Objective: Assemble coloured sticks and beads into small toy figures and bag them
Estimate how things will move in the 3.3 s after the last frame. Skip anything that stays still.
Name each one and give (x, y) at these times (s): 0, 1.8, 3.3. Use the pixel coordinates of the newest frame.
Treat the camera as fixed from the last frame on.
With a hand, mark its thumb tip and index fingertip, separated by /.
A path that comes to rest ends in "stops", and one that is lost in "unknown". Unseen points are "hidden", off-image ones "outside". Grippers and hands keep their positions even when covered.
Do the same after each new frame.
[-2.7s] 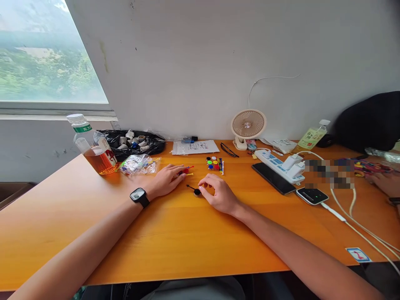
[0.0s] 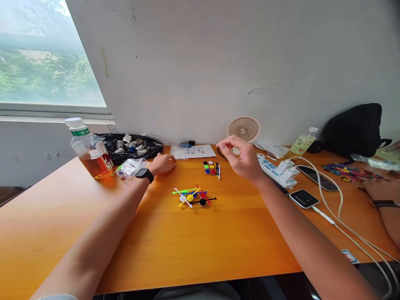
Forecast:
small clear plastic bag: hidden (208, 131) (190, 164)
white paper instruction sheet: (193, 152) (193, 152) (180, 134)
left hand: (175, 165)/(175, 163) (186, 156)/(184, 156) (182, 146)/(177, 149)
right hand: (219, 145)/(218, 151) (211, 127)/(213, 129) (194, 159)/(191, 149)

